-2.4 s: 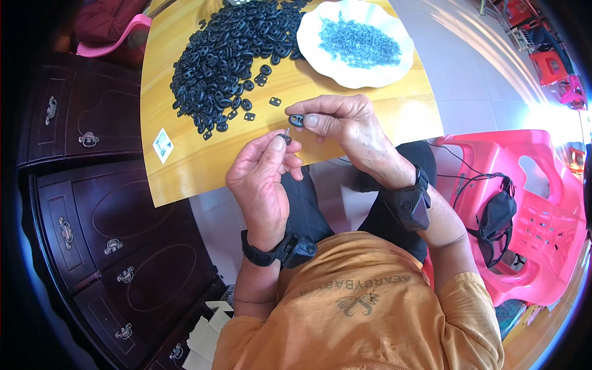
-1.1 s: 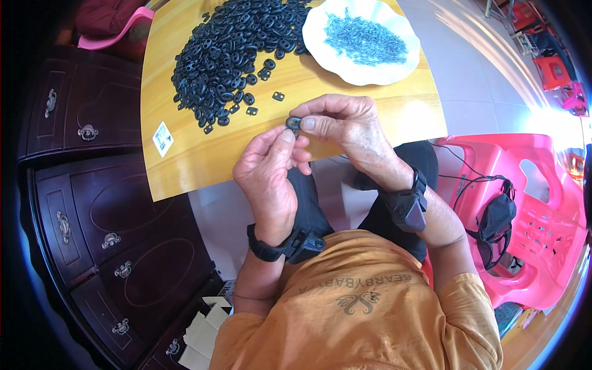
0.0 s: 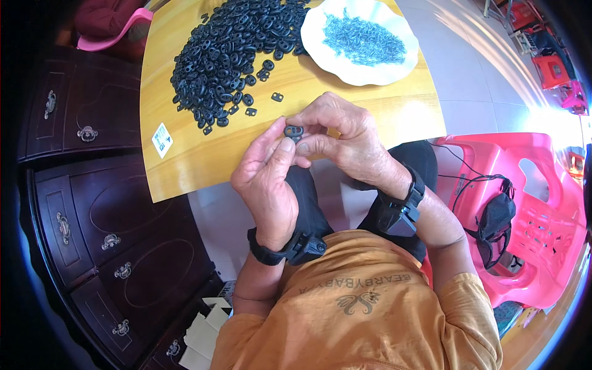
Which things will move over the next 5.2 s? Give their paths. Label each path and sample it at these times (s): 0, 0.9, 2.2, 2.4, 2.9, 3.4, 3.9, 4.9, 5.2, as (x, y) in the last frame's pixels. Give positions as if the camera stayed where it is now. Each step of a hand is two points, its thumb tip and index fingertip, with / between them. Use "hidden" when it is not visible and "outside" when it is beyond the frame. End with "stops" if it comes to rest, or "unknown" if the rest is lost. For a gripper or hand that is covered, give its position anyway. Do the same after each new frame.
black oval cord-lock shell: (293, 130) (286, 135) (315, 78) outside hidden hidden hidden hidden hidden
black cord-lock insert: (251, 112) (251, 112) (251, 112) (251, 112) (251, 112) (253, 112) (274, 113) (299, 123) (300, 124)
left hand: (289, 141)/(282, 121) (281, 145)/(274, 132) (270, 131)/(271, 120) (268, 135)/(271, 126) (252, 129)/(246, 119) (261, 115)/(249, 104) (265, 115)/(269, 112) (297, 124)/(298, 118) (297, 124)/(299, 118)
right hand: (300, 147)/(292, 121) (291, 150)/(284, 123) (325, 80)/(323, 71) outside outside (324, 89)/(320, 83) (311, 121)/(307, 109) (346, 54)/(341, 52) (353, 62)/(342, 59)

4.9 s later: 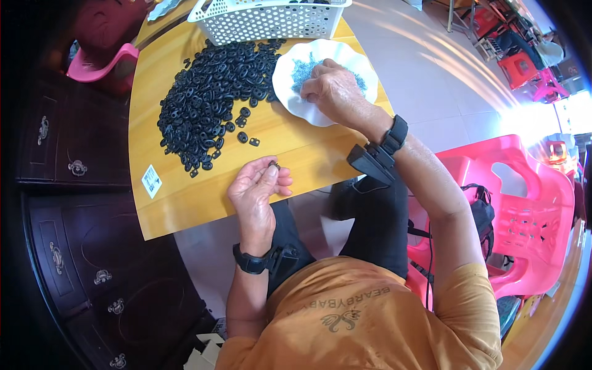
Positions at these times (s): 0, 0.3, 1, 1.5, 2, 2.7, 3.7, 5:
black cord-lock insert: (275, 165) (275, 166) (268, 166) (278, 171) (281, 172) (280, 176) (224, 177) (258, 171)
black oval cord-lock shell: (242, 137) (242, 137) (242, 137) (242, 137) (242, 137) (242, 137) (237, 140) (268, 160)
small metal spring: hidden hidden hidden (286, 165) (287, 169) (283, 172) (232, 169) (263, 165)
left hand: (273, 166)/(274, 159) (273, 165)/(274, 160) (268, 166)/(269, 158) (279, 170)/(279, 164) (283, 172)/(281, 164) (283, 177)/(278, 170) (228, 176)/(229, 170) (258, 172)/(259, 166)
right hand: (313, 97)/(309, 96) (320, 103)/(310, 102) (324, 107)/(320, 104) (292, 160)/(294, 153) (291, 166)/(297, 157) (289, 170)/(290, 162) (244, 138)/(243, 133) (276, 158)/(269, 150)

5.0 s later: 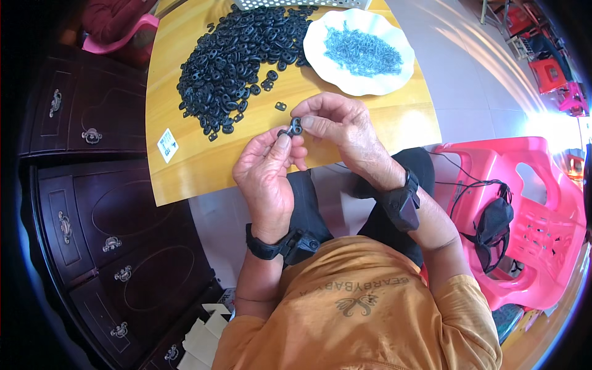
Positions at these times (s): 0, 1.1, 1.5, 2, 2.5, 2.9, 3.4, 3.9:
black cord-lock insert: (285, 134) (292, 141) (294, 142) (294, 141) (294, 141) (294, 142) (296, 142) (300, 143)
black oval cord-lock shell: (296, 125) (303, 127) (305, 125) (303, 128) (302, 131) stops
left hand: (284, 137)/(285, 131) (291, 144)/(291, 137) stops
right hand: (304, 124)/(297, 115) (309, 131)/(298, 118) (313, 126)/(300, 119) (311, 128)/(299, 121) (309, 133)/(297, 123) (310, 132)/(298, 124) (311, 131)/(301, 125) (312, 133)/(303, 128)

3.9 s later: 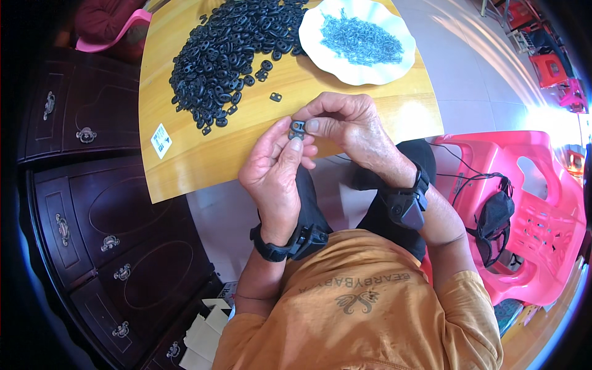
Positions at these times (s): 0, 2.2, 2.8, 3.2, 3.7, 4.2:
black oval cord-lock shell: (298, 127) (297, 128) (298, 128) (299, 129) (290, 131) (288, 135)
left hand: (298, 138)/(289, 119) (298, 138)/(287, 116) (296, 138)/(286, 117) (295, 138)/(289, 119) (283, 142)/(277, 126) (278, 143)/(275, 129)
right hand: (308, 124)/(299, 119) (308, 122)/(300, 120) (304, 146)/(297, 122) (303, 142)/(298, 119) (298, 142)/(292, 120) (291, 142)/(287, 124)

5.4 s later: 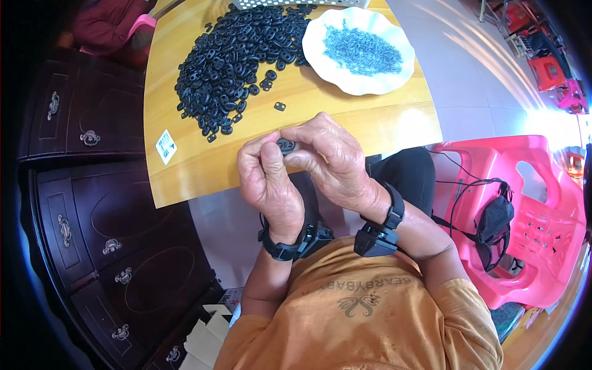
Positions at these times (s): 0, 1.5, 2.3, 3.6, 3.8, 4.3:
black oval cord-lock shell: (286, 145) (292, 152) (292, 152) (295, 148) (298, 145) (311, 46)
left hand: (267, 147)/(270, 141) (290, 159)/(281, 147) (279, 159)/(279, 144) (286, 151)/(272, 131) (290, 151)/(274, 129) (267, 122)/(263, 110)
right hand: (290, 154)/(289, 134) (297, 162)/(294, 143) (300, 160)/(295, 139) (303, 153)/(302, 143) (305, 148)/(304, 139) (324, 46)/(326, 38)

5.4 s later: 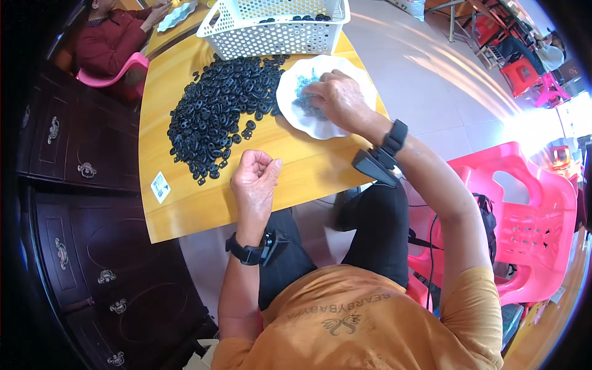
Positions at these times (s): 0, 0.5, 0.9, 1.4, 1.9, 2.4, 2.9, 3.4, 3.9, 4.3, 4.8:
black cord-lock insert: hidden hidden (277, 173) hidden hidden hidden (294, 150) (290, 163) (287, 173) (289, 178) (289, 180)
small metal spring: hidden hidden hidden hidden (314, 116) (306, 122) (306, 139) (298, 162) (296, 170) (294, 176) (295, 178)
left hand: (281, 161)/(271, 163) (282, 171)/(276, 170) (275, 172)/(274, 165) (295, 139)/(294, 133) (310, 119)/(311, 119) (301, 125)/(300, 126) (294, 150)/(294, 138) (287, 164)/(289, 158) (284, 172)/(286, 165) (286, 178)/(287, 171) (288, 180)/(291, 175)
right hand: (314, 102)/(309, 95) (306, 98)/(305, 96) (319, 101)/(313, 94) (322, 113)/(318, 98) (320, 118)/(316, 103) (317, 123)/(313, 115) (314, 141)/(314, 140) (307, 161)/(307, 159) (304, 170)/(304, 168) (303, 173)/(301, 172) (301, 176)/(301, 175)

